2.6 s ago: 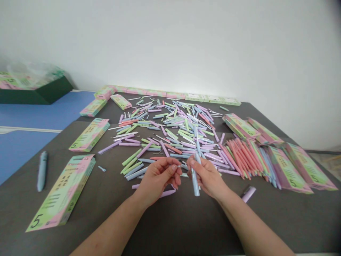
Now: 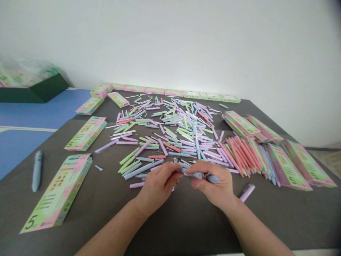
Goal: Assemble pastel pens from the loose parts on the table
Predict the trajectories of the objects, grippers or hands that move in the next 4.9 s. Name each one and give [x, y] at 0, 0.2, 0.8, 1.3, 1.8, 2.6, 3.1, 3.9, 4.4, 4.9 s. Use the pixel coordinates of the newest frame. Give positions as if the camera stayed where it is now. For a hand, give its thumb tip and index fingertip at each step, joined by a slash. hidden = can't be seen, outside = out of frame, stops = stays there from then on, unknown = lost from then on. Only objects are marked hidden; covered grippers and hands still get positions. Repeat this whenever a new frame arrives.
light blue pen front barrel: [192, 174] [191, 162] [209, 163] [206, 163] [174, 166] [177, 166] stops
light blue pen rear barrel: [213, 178] [215, 161] hidden hidden hidden [224, 153] [221, 156] [207, 156] [216, 150] [214, 148]
white pen refill: hidden hidden [207, 191] [205, 192] [191, 186] [203, 160] [195, 160] [188, 161] stops
left hand: [179, 174]/[184, 171] [178, 170]/[180, 168] [173, 169]/[174, 171] [172, 168]/[172, 168] [177, 170]/[182, 157] [178, 171]/[179, 173] [179, 173]/[182, 169] [179, 172]/[183, 164] stops
right hand: [190, 184]/[186, 176] [201, 156]/[193, 157] [204, 153]/[201, 158] [202, 153]/[200, 158] [183, 157]/[182, 164] [216, 143]/[207, 150] [207, 151]/[198, 157] [197, 153]/[192, 156] [216, 142]/[212, 152] [218, 146]/[211, 146]

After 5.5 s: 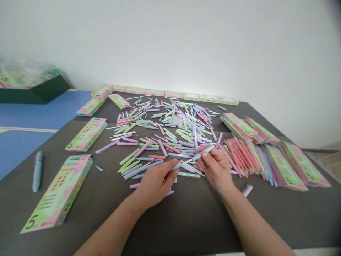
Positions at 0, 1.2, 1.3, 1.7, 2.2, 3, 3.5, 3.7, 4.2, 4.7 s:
light blue pen rear barrel: [203, 153] [194, 162] [194, 162] [193, 163] [190, 163] stops
right hand: [202, 153]/[199, 152] [186, 165]/[188, 165] [186, 163]/[189, 165] [187, 162]/[187, 169] [189, 163]/[190, 167] [190, 161]/[193, 170] [190, 164]/[190, 162] [189, 163]/[190, 166] [188, 165]/[186, 161] [186, 166]/[185, 166]

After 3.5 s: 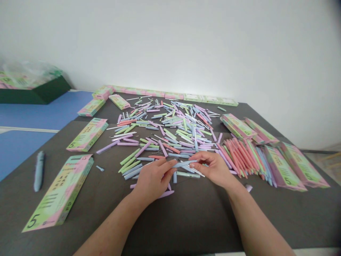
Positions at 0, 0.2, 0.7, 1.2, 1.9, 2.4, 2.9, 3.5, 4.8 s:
light blue pen front barrel: [177, 165] [177, 165] [178, 165] [178, 165] [167, 153] [165, 153] [176, 167] [184, 184] [173, 174]
light blue pen rear barrel: [190, 162] [189, 162] [189, 162] [190, 164] [187, 158] [184, 163] [187, 167] hidden [175, 183]
left hand: [174, 169]/[177, 163] [173, 170]/[176, 162] [173, 168]/[175, 162] [173, 169]/[176, 162] [162, 155]/[159, 144] [162, 157]/[158, 147] [174, 173]/[175, 162] [183, 190]/[185, 177] [167, 179]/[168, 172]
right hand: [190, 164]/[190, 163] [189, 163]/[190, 166] [188, 165]/[186, 161] [186, 166]/[185, 166] [187, 162]/[189, 160] [183, 167]/[185, 167] [182, 170]/[178, 166] [177, 179]/[172, 176] [180, 188]/[177, 193]

